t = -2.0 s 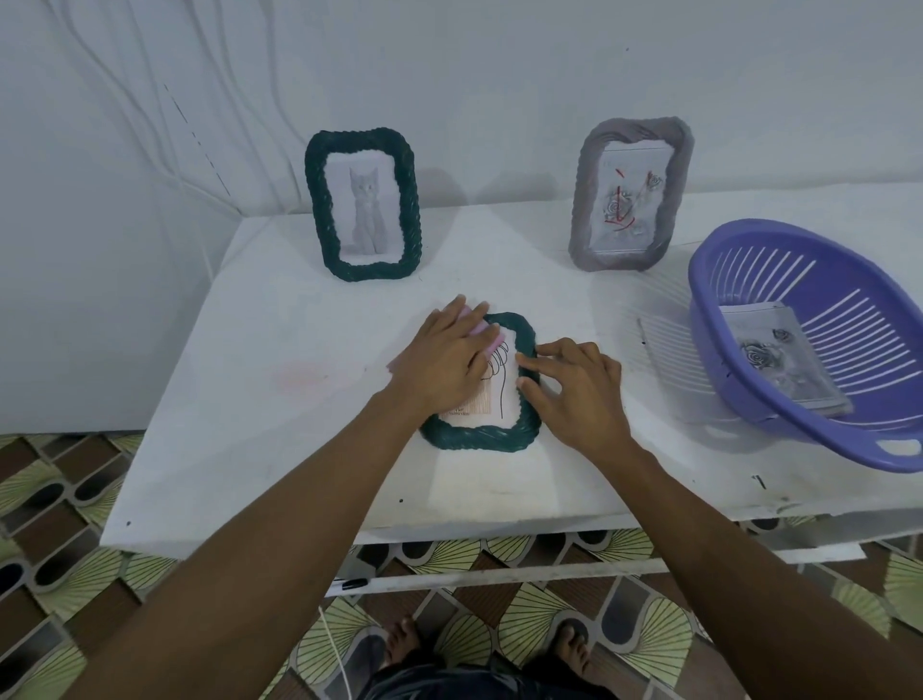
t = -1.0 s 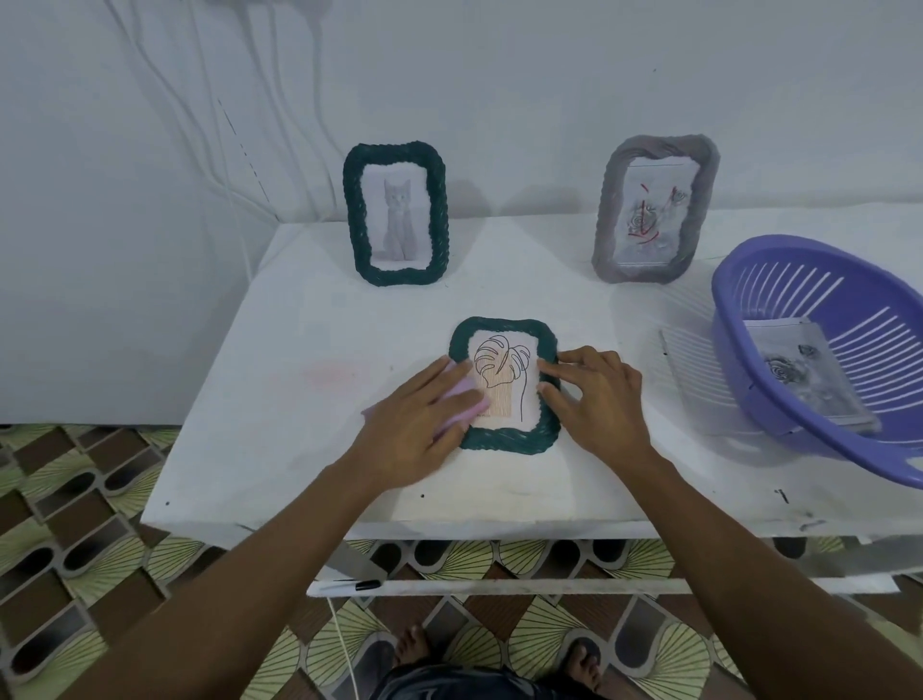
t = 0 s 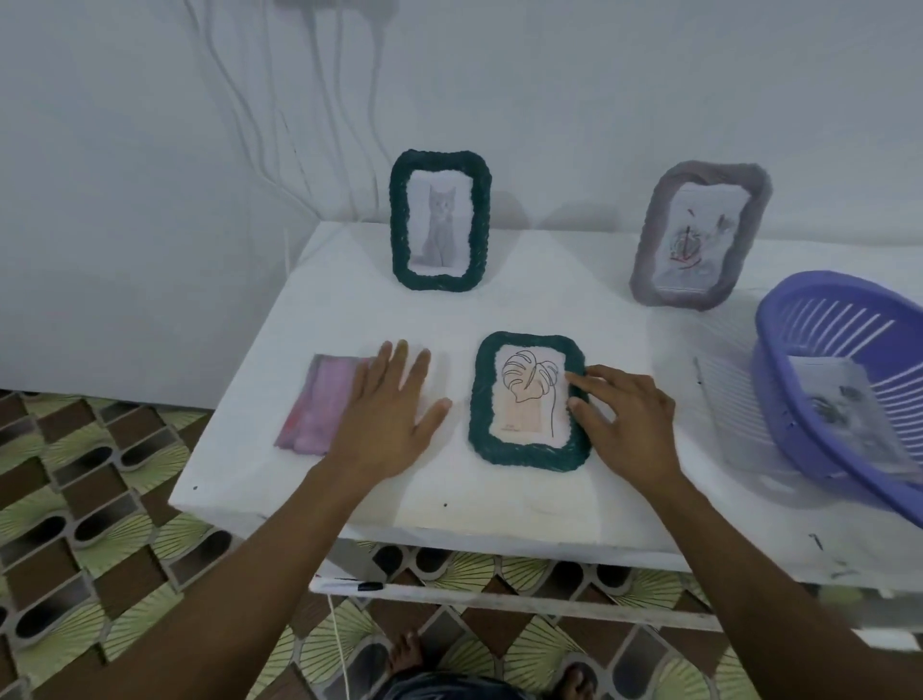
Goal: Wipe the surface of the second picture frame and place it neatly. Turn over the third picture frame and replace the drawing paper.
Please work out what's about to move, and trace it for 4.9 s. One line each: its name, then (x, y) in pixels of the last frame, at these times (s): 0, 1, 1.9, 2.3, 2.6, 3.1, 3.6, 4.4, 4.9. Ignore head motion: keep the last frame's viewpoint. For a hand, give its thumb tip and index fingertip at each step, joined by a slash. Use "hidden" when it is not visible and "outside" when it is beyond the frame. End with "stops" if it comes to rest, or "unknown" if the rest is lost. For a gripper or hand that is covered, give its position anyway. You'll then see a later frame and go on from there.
green picture frame with leaf drawing: (529, 400) (567, 254) (562, 229) stops
grey picture frame: (699, 235) (699, 235) (699, 235) (699, 235) (689, 234) (688, 241) (587, 290) (550, 359) (544, 419)
brown cardboard frame backing: hidden hidden hidden hidden hidden hidden hidden (554, 361) (547, 420)
white paper with grey drawing: (698, 238) (698, 238) (698, 238) (698, 238) (698, 238) (698, 235) (597, 272) hidden hidden
left hand: (444, 395)/(422, 347) (535, 269)/(559, 225) (535, 245)/(563, 208) (537, 246)/(556, 207) (621, 230)/(637, 202) (666, 281)/(666, 246) (596, 316)/(600, 264) (508, 406)/(513, 348) (507, 454)/(507, 400)
right hand: (576, 399)/(573, 379) (610, 255)/(611, 220) (597, 243)/(599, 209) (619, 238)/(626, 206) (707, 197)/(715, 173) (765, 214)/(745, 185) (638, 240)/(635, 214) (573, 388)/(570, 350) (564, 442)/(564, 404)

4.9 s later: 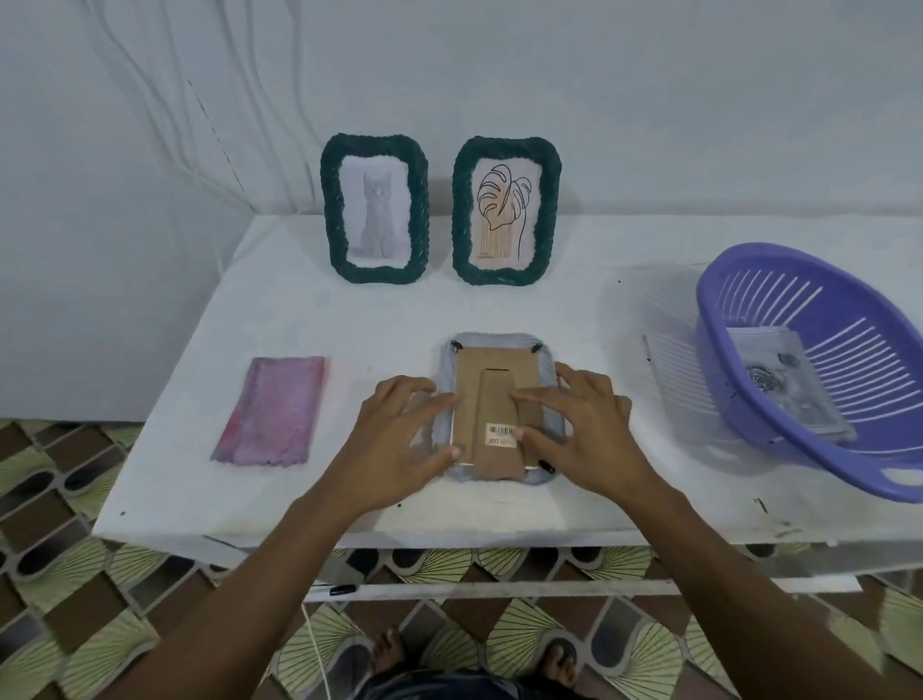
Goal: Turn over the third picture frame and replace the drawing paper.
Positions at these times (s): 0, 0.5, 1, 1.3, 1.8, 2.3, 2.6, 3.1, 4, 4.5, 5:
brown cardboard frame backing: (496, 410) (494, 401) (494, 401) (494, 401) (494, 401) (494, 401) (494, 401) (494, 401) (493, 399) (492, 395) (489, 383)
left hand: (458, 448)/(456, 392) (456, 345)/(456, 315) (461, 334)/(451, 297) (461, 327)/(453, 290) (448, 409)/(455, 383) (454, 468)/(457, 441) (457, 470)/(459, 453) (456, 468)/(459, 447) (477, 431)/(469, 391) (517, 414)/(483, 357) (516, 412)/(480, 348)
right hand: (515, 430)/(514, 391) (537, 350)/(535, 322) (528, 333)/(533, 307) (528, 330)/(534, 303) (548, 394)/(541, 376) (533, 476)/(534, 444) (533, 474)/(530, 452) (532, 476)/(530, 452) (549, 441)/(540, 424) (547, 383)/(533, 374) (532, 387)/(532, 365)

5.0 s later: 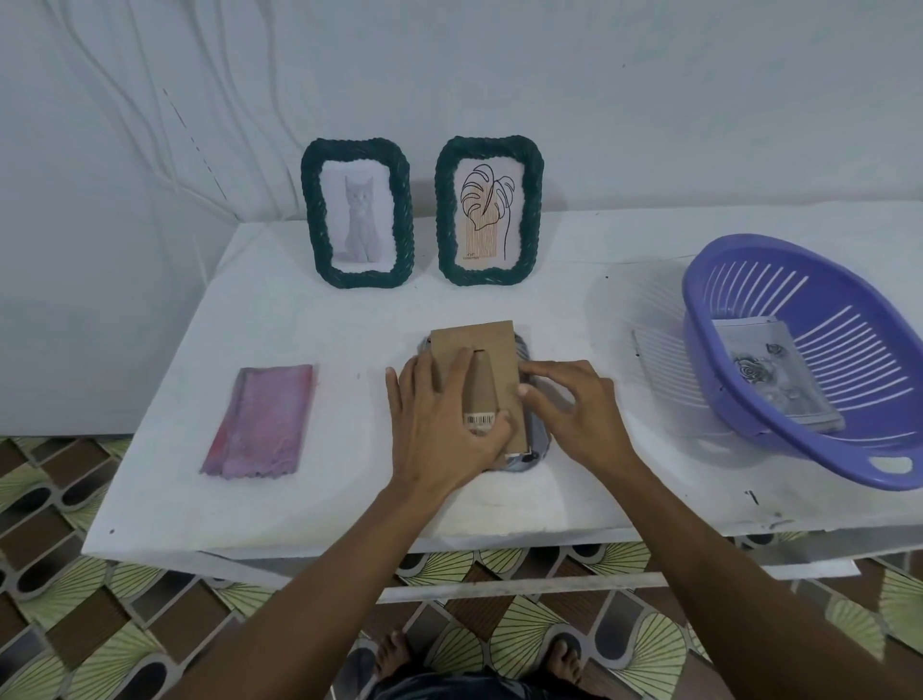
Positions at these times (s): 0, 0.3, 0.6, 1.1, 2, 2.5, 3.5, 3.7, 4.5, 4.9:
brown cardboard frame backing: (477, 385) (448, 353) (368, 391) (364, 401) stops
white paper with grey drawing: hidden (467, 410) (467, 410) (467, 410) (471, 388) (474, 388) (580, 338) (658, 349) (710, 381) (691, 384)
purple plastic basket: (805, 357) (805, 357) (805, 357) (805, 357) (805, 357) (805, 357) (805, 357) (811, 354) (831, 350) (819, 354)
left hand: (505, 413)/(467, 350) (468, 375)/(422, 309) (390, 406)/(360, 356) (420, 407)/(414, 373) (454, 404)/(452, 364) (450, 399)/(456, 371) (544, 363)/(562, 310) (604, 369)/(613, 313) (681, 394)/(676, 344) (683, 396)/(662, 352)
right hand: (520, 387)/(520, 365) (523, 388)/(518, 367) (515, 399)/(510, 374) (513, 408)/(504, 385) (512, 407)/(507, 378) (512, 406)/(508, 379) (694, 341)/(685, 312) (711, 353)/(696, 324) (738, 336)/(725, 308) (713, 347)/(702, 319)

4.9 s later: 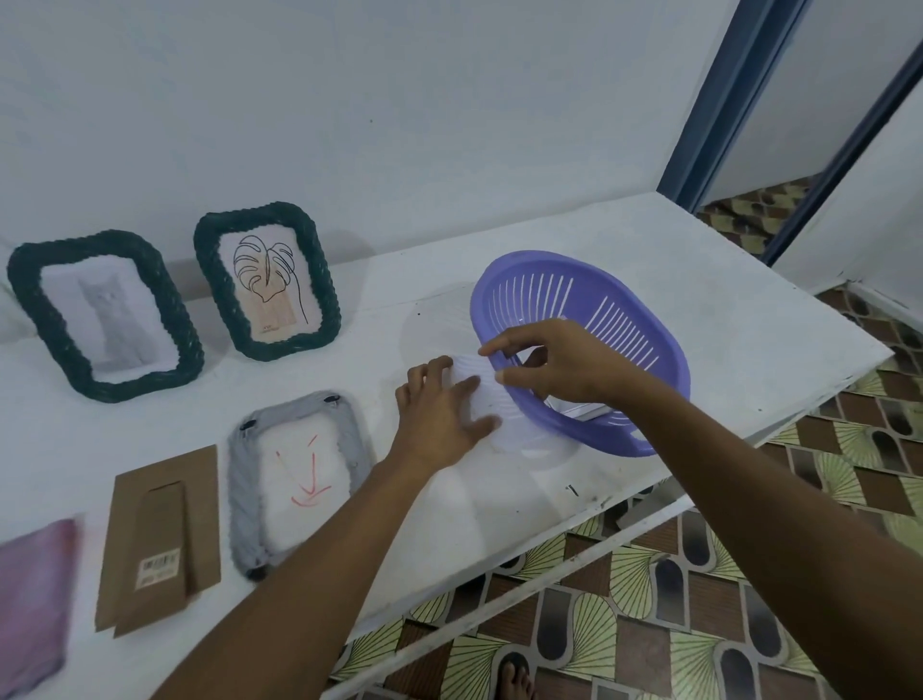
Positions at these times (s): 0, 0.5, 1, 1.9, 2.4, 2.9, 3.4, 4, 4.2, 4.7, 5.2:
brown cardboard frame backing: (160, 538) (160, 538) (160, 538) (160, 538) (160, 538) (160, 538) (160, 538) (149, 544) (134, 541) (159, 542) (147, 537)
white paper with rose drawing: (577, 404) (559, 382) (565, 374) (326, 427) (300, 480) stops
purple plastic basket: (581, 351) (578, 352) (577, 351) (549, 365) stops
left hand: (499, 414)/(476, 376) (490, 346)/(480, 315) (493, 348)/(479, 318) (293, 418)/(294, 399) (276, 496)/(268, 456) (273, 496)/(264, 448) (263, 495)/(249, 447) (167, 562)/(168, 509) (148, 555)/(152, 503) (188, 554)/(170, 506) (164, 556)/(131, 514)
right hand: (496, 370)/(482, 346) (517, 377)/(522, 344) (551, 356)/(539, 331) (356, 390)/(353, 377) (338, 460)/(336, 438) (338, 464)/(337, 431) (336, 464)/(335, 424) (346, 450)/(340, 419) stops

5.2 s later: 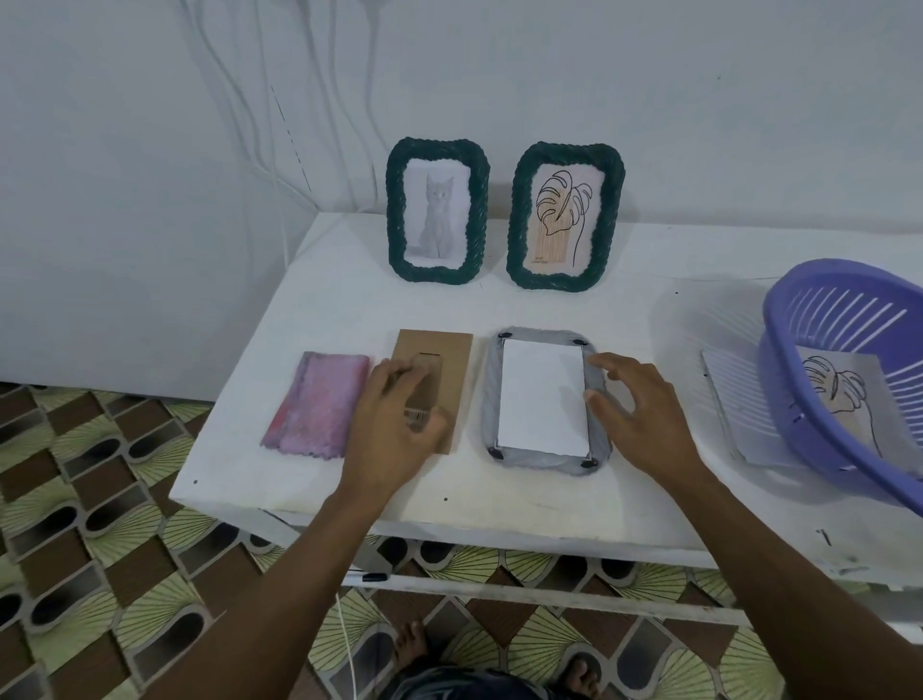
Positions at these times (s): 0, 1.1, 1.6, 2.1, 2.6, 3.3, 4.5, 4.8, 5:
grey picture frame: (545, 400) (547, 407) (547, 403) (547, 404) (544, 405) (547, 404) (527, 386) (514, 381) (517, 380)
brown cardboard frame backing: (425, 388) (544, 396) (543, 406) (543, 407) (541, 410) (543, 408) (524, 386) (513, 382) (514, 374)
left hand: (436, 407)/(423, 366) (518, 391)/(514, 354) (516, 403)/(507, 375) (520, 406)/(509, 381) (512, 348)/(513, 333) (508, 353)/(508, 332) (490, 431)/(490, 411) (490, 402)/(491, 375) (566, 412)/(558, 367)
right hand: (591, 390)/(591, 360) (584, 371)/(578, 350) (580, 391)/(574, 378) (575, 397)/(573, 388) (578, 350)/(579, 335) (592, 360)/(588, 333) (560, 437)/(559, 422) (567, 413)/(561, 392) (621, 398)/(618, 372)

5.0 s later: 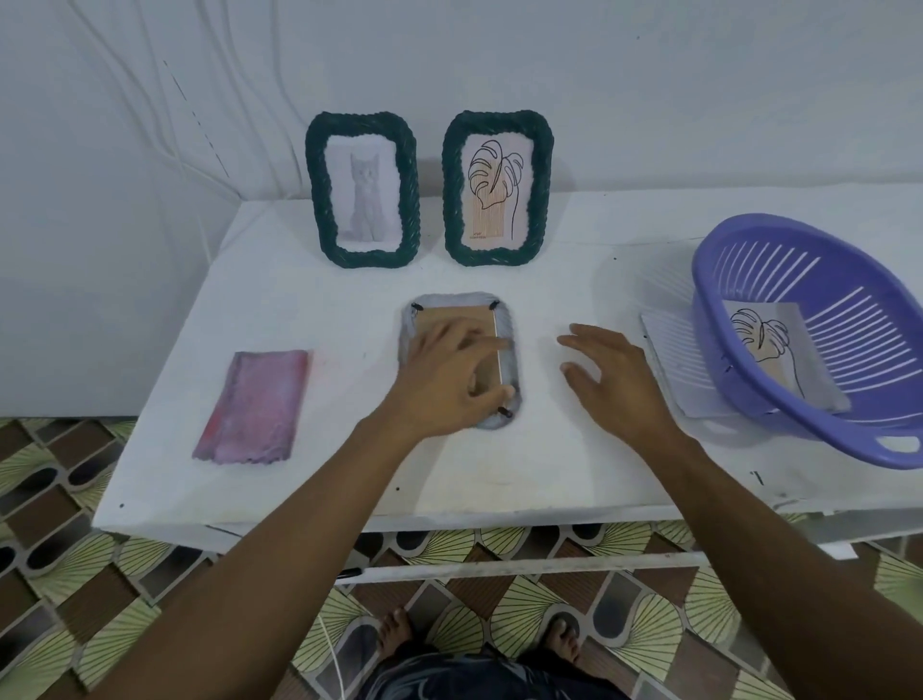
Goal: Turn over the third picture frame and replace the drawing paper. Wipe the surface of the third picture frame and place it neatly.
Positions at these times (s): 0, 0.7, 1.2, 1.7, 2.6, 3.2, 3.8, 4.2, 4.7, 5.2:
pink cloth: (255, 406) (255, 406) (255, 406) (255, 406) (312, 372) (466, 397) (464, 379) (481, 350) (480, 364) (459, 364)
grey picture frame: (460, 359) (448, 307) (399, 344) (482, 383) stops
brown cardboard frame backing: (459, 354) (447, 322) hidden hidden hidden hidden hidden hidden hidden hidden
white paper with rose drawing: hidden hidden (404, 340) (482, 378) (489, 383) stops
left hand: (511, 386)/(502, 343) (482, 341)/(476, 298) (348, 362)/(359, 315) (444, 405)/(441, 364) (311, 379)/(324, 346) (465, 419)/(487, 388) (462, 396)/(478, 371) (480, 367)/(497, 349) (483, 377)/(501, 363) (460, 380)/(478, 364)
right hand: (567, 367)/(563, 341) (539, 358)/(533, 335) (455, 355)/(450, 329) (527, 388)/(530, 359) (531, 387)/(525, 367) stops

